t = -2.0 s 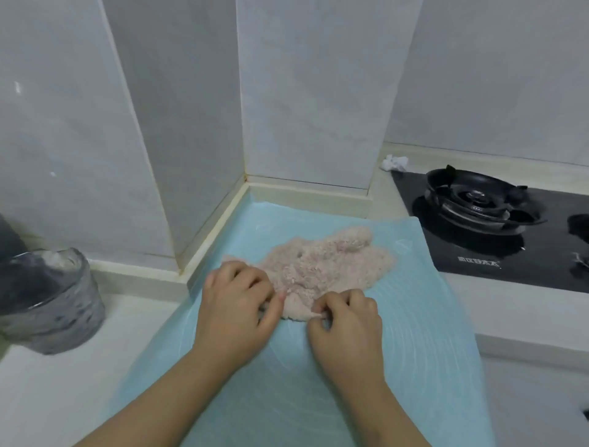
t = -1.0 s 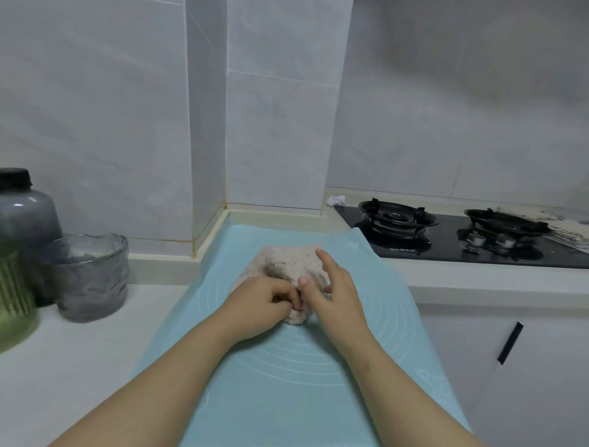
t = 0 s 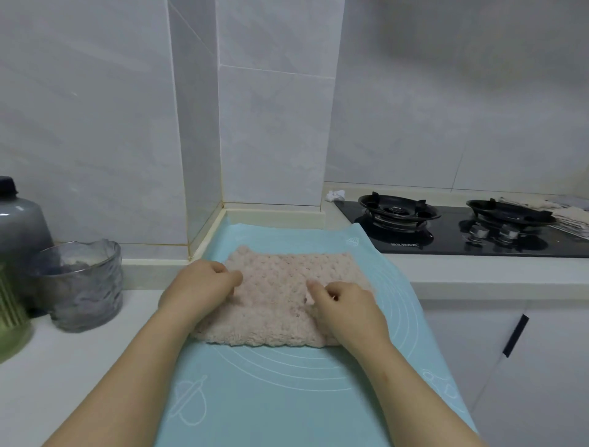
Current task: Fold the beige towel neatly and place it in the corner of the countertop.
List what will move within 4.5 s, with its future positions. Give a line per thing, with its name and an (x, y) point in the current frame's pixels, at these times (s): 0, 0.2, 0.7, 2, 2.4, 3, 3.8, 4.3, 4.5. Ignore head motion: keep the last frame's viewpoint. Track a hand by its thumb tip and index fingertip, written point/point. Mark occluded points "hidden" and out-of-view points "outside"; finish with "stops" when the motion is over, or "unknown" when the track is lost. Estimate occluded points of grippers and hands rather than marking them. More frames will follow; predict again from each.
beige towel: (281, 300) (281, 299) (285, 284) (301, 306) (311, 347) (316, 428) (300, 321) (293, 326) (291, 318)
left hand: (236, 275)/(231, 291) (242, 261)/(243, 264) (234, 236)/(244, 229) (218, 332)/(229, 328) (200, 375)/(214, 369) (179, 432)/outside (230, 272)/(236, 273) (220, 285)/(227, 289) (209, 269)/(213, 274)
right hand: (314, 276)/(329, 307) (341, 261)/(341, 254) (353, 250)/(346, 248) (397, 348)/(390, 351) (431, 402)/(431, 419) (475, 429)/outside (389, 277)/(369, 276) (376, 293)/(368, 290) (380, 286)/(369, 284)

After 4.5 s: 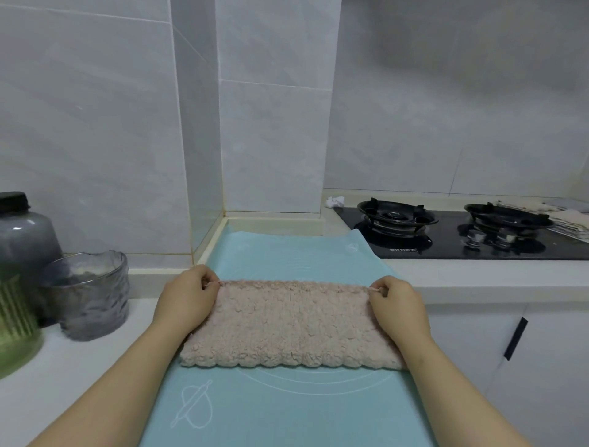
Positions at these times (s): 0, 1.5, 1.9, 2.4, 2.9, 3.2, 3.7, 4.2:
beige towel: (293, 324) (299, 325) (295, 324) (292, 330) (245, 320) (244, 320) (250, 323) (251, 322)
left hand: (212, 277)/(216, 282) (298, 334)/(293, 304) (277, 272)/(270, 266) (292, 299)/(303, 289) (225, 275)/(227, 291) (219, 316)/(213, 289) (240, 315)/(242, 292) (244, 313)/(242, 296)
right hand: (379, 291)/(368, 289) (366, 322)/(383, 314) (344, 281)/(341, 285) (345, 292)/(336, 301) (301, 299)/(294, 304) (298, 304)/(292, 310) (264, 314)/(263, 303) (263, 317)/(270, 307)

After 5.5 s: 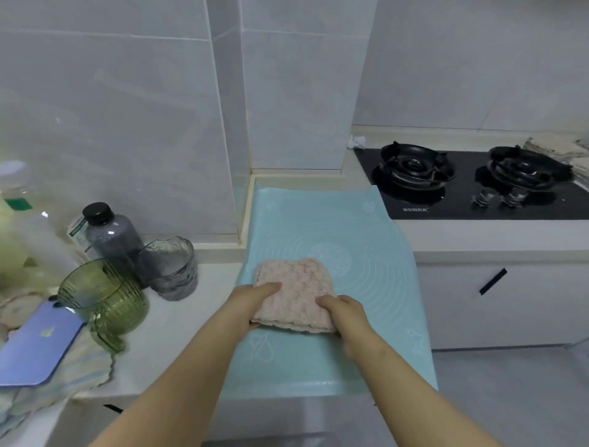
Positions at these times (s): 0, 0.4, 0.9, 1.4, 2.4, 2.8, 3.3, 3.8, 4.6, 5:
beige towel: (294, 294) (358, 291) (504, 278) outside outside outside outside outside outside outside
left hand: (285, 284)/(278, 288) (356, 287)/(355, 283) (534, 273)/(531, 266) outside outside outside outside outside outside outside
right hand: (316, 301)/(320, 305) (391, 294)/(383, 292) (581, 282)/(572, 277) outside outside outside outside outside outside outside

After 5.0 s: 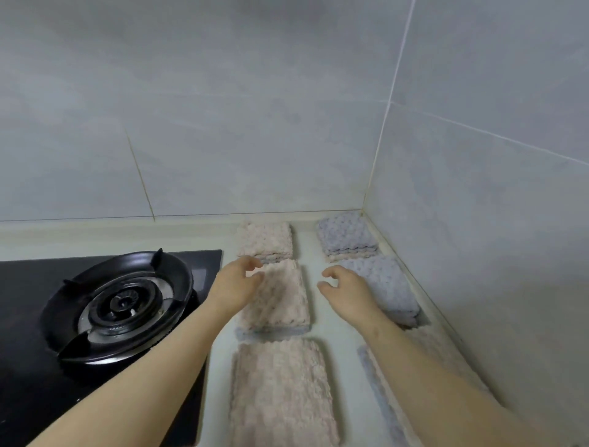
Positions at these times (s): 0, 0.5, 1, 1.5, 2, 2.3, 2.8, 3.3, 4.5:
beige towel: (282, 392) (282, 392) (282, 392) (282, 392) (282, 392) (282, 392) (282, 392) (282, 392) (328, 378)
beige-topped towel stack: (265, 241) (269, 239) (278, 243) (300, 239) stops
beige-topped towel stack: (275, 299) (275, 299) (275, 299) (275, 299) (275, 299) (273, 298) (309, 297) (317, 293) (327, 285)
gray-topped towel stack: (385, 288) (385, 288) (385, 288) (385, 288) (378, 286) (378, 286) (376, 286) (384, 284) (410, 285)
left hand: (261, 267)/(261, 259) (253, 235)/(256, 230) (272, 242)/(262, 234) (292, 240)/(284, 232) (264, 259)/(253, 249) (264, 292)/(253, 276) (299, 294)/(286, 274) (301, 293)/(286, 272) (350, 386)/(311, 345)
right hand: (319, 279)/(321, 270) (324, 244)/(330, 230) (340, 239)/(345, 224) (342, 240)/(347, 223) (341, 266)/(341, 253) (346, 278)/(345, 264) (372, 286)/(370, 273) (378, 298)/(376, 282) (429, 385)/(422, 345)

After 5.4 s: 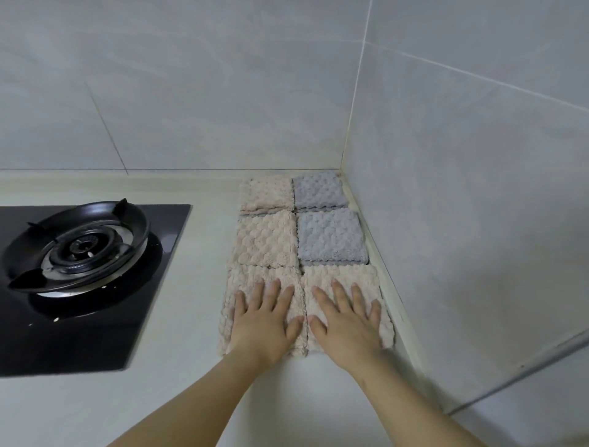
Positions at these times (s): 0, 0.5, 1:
beige towel: (263, 309) (264, 294) (265, 289)
beige-topped towel stack: (347, 306) (343, 291) (345, 288)
left hand: (301, 315)/(291, 278) (298, 289)/(288, 261) (299, 284)/(291, 256)
right hand: (310, 311)/(313, 281) (307, 289)/(310, 263) (310, 285)/(312, 262)

